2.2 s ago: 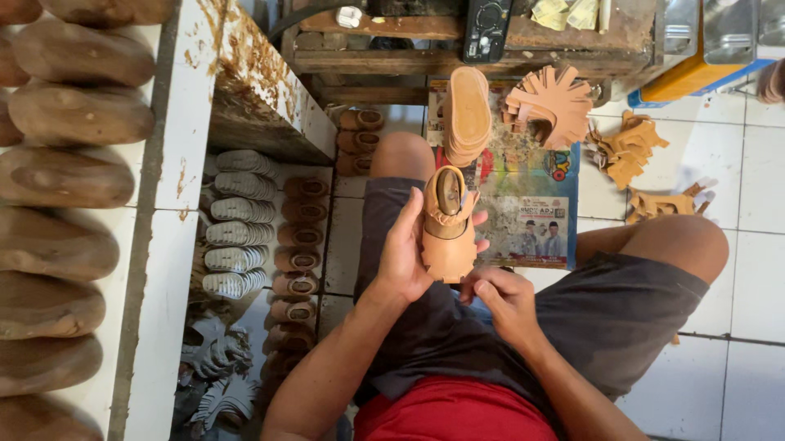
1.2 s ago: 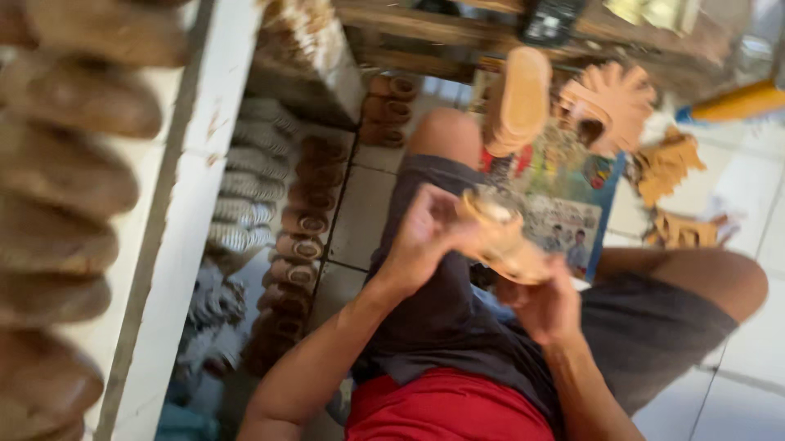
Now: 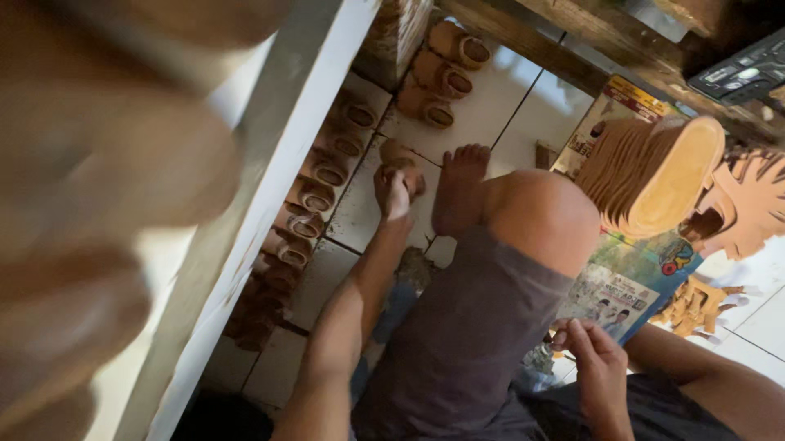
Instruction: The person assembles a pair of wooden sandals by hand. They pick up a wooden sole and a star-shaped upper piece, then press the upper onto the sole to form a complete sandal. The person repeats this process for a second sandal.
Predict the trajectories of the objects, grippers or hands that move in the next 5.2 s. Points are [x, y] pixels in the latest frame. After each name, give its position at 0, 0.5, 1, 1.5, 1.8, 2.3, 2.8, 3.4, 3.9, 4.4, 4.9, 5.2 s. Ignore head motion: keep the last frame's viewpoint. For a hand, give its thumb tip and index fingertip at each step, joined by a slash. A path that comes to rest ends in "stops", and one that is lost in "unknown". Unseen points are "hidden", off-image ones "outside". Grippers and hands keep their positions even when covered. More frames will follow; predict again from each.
tan strapped sandal on a last: [401, 169] [416, 125] [422, 121] [409, 142] [410, 132] [409, 134] [409, 134] hidden hidden hidden hidden hidden
wooden shoe last: hidden hidden hidden hidden hidden hidden outside hidden [648, 343] [657, 335] [667, 333] [666, 338]
wooden shoe last: hidden hidden hidden hidden hidden hidden outside hidden [606, 314] [620, 278] stops
left hand: [411, 155]/[410, 143] [454, 106]/[449, 68] [455, 119]/[435, 88] [440, 110]/[411, 106] [436, 106]/[406, 101] [453, 244]/[453, 210] unknown
right hand: [577, 325]/[558, 326] [563, 315]/[553, 317] [560, 303]/[548, 303] [558, 301]/[547, 296] [560, 304]/[549, 301] [559, 284]/[552, 270] [496, 285]/[500, 258] [471, 412]/[458, 323] [711, 348]/[689, 326] [717, 350]/[696, 309] [721, 348]/[702, 313] [722, 356]/[711, 317]

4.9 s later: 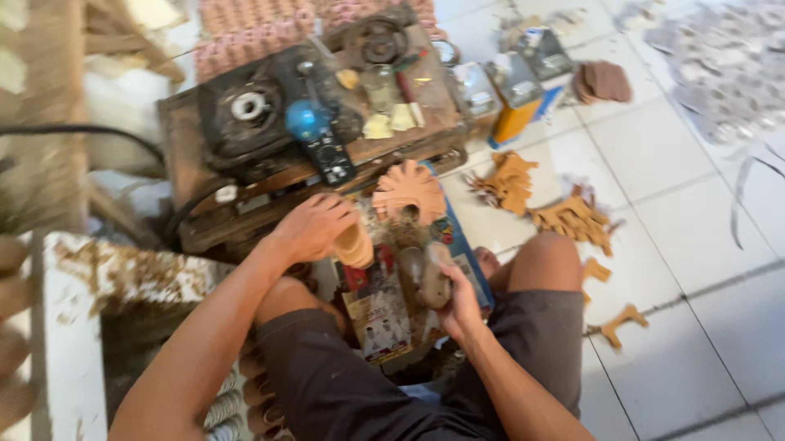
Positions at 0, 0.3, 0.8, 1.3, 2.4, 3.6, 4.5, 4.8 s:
wooden shoe last: [434, 276] [436, 279] [433, 280] [431, 283] [429, 315] [450, 385] [420, 211] [413, 198]
tan oval sole: [346, 229] [346, 229] [353, 238] [329, 243] [408, 284] [441, 337] [430, 222] [408, 205]
tan star-shaped upper: [410, 191] [410, 191] [410, 191] [410, 191] [410, 191] [410, 191] [397, 180] [393, 175]
left hand: [332, 249]/[357, 219] [336, 249]/[360, 221] [347, 254]/[361, 218] [326, 237]/[332, 237] [447, 373]/[388, 289] [434, 426]/[434, 333] [426, 209]/[403, 193] [415, 190]/[387, 176]
right hand: [441, 258]/[430, 251] [442, 262]/[435, 248] [439, 266]/[429, 255] [440, 279]/[423, 263] [449, 354]/[468, 317] [473, 348]/[439, 337] [404, 189]/[400, 180] [404, 183]/[396, 169]

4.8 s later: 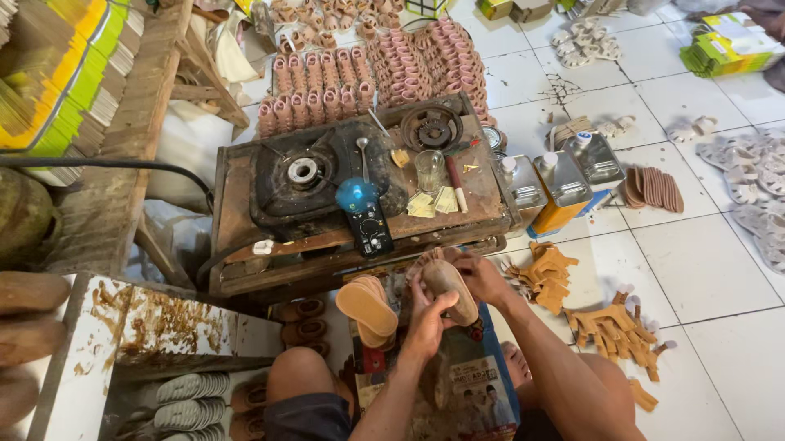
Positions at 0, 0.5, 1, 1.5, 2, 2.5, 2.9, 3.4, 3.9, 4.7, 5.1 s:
wooden shoe last: [450, 292] [449, 293] [459, 402] outside [426, 432] outside outside outside outside outside outside
tan oval sole: [443, 298] [446, 320] [451, 354] [449, 395] hidden hidden hidden outside hidden hidden outside
tan star-shaped upper: [432, 262] [533, 246] [527, 410] outside [517, 428] outside outside outside outside outside outside
left hand: [455, 288]/[425, 263] [451, 292]/[426, 261] outside/[422, 355] outside/[429, 396] outside/[398, 373] outside/[432, 440] outside outside outside outside outside
right hand: [443, 275]/[436, 259] [542, 256]/[555, 243] outside/[506, 422] outside outside/[507, 439] outside outside outside outside outside outside

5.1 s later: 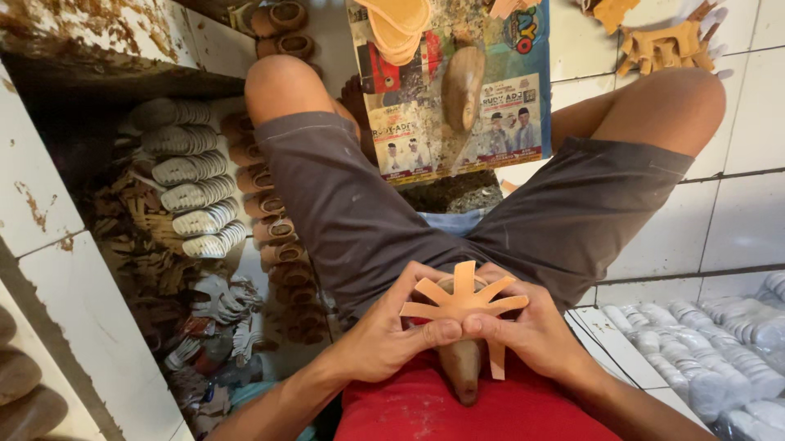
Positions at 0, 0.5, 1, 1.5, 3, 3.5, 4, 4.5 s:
wooden shoe last: [461, 343] [459, 344] [461, 343] [460, 344] [460, 348] [459, 352] [442, 364] [437, 361]
tan oval sole: [456, 278] [450, 277] [455, 276] [451, 278] [455, 282] [452, 286] [440, 297] [443, 298]
tan star-shaped upper: [464, 307] [459, 305] [465, 304] [461, 305] [464, 308] [461, 313] [429, 331] [437, 336]
left hand: [454, 328]/[450, 287] [451, 328]/[450, 285] [456, 327]/[454, 284] [456, 332]/[453, 286] [456, 334]/[454, 290] [456, 342]/[450, 296] [427, 353]/[413, 305] [422, 346]/[409, 298]
right hand: [471, 321]/[464, 298] [465, 322]/[458, 293] [471, 321]/[464, 289] [467, 321]/[461, 297] [469, 328]/[461, 300] [471, 338]/[455, 294] [470, 337]/[467, 327] [509, 370]/[504, 369]

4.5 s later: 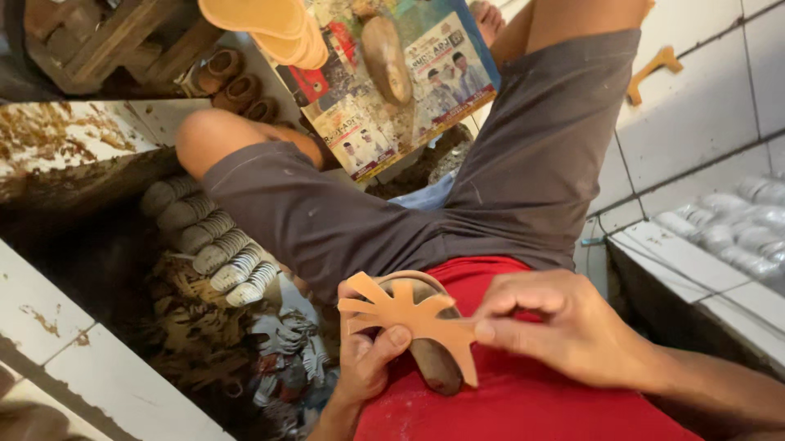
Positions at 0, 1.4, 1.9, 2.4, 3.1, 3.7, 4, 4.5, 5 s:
wooden shoe last: [426, 341] [419, 353] [417, 359] [439, 348] [473, 338] [452, 312] [421, 310] [492, 317] [485, 347]
tan oval sole: [415, 277] [407, 295] [403, 304] [427, 293] [464, 275] [439, 235] [420, 239] [472, 280] [497, 314]
tan star-shaped upper: [411, 317] [399, 330] [392, 339] [419, 308] [486, 301] [452, 262] [411, 271] [499, 284] [512, 348]
left hand: [402, 331]/[385, 288] [393, 352]/[390, 305] [388, 369]/[364, 310] [430, 354]/[410, 309] [459, 328]/[450, 295] [414, 280]/[428, 267] [391, 279]/[408, 246] [444, 290]/[455, 291] [449, 332]/[467, 295]
right hand: [485, 330]/[484, 330] [446, 307]/[438, 310] [439, 314]/[439, 316] [471, 314]/[432, 233] [506, 309]/[477, 271] [460, 278]/[445, 239] [424, 287]/[413, 255] [524, 279]/[492, 248] [553, 357]/[506, 313]

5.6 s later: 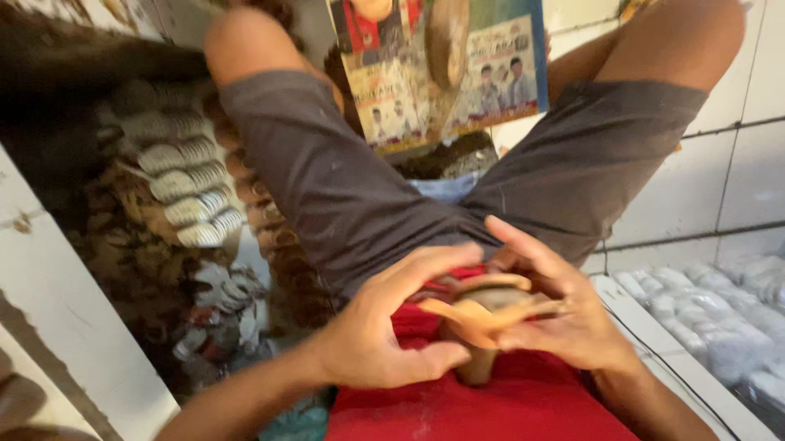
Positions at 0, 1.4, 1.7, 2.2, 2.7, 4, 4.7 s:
wooden shoe last: [478, 328] [457, 332] [454, 334] [455, 336] [460, 339] [451, 333] [428, 320]
tan oval sole: [488, 283] [482, 282] [480, 284] [481, 290] hidden [465, 288] [423, 266]
tan star-shaped upper: [486, 321] [471, 312] [467, 314] [468, 319] [474, 339] [457, 318] [425, 300]
left hand: [460, 346]/[466, 258] [463, 323]/[454, 280] [457, 325]/[447, 284] [461, 333]/[450, 288] [467, 366]/[455, 317] [452, 332]/[441, 283] [405, 305]/[400, 264]
right hand: [501, 346]/[494, 233] [464, 261]/[469, 271] [482, 279]/[481, 256] [488, 300]/[477, 271] [506, 331]/[486, 311] [514, 308]/[471, 270] [460, 269]/[457, 271]

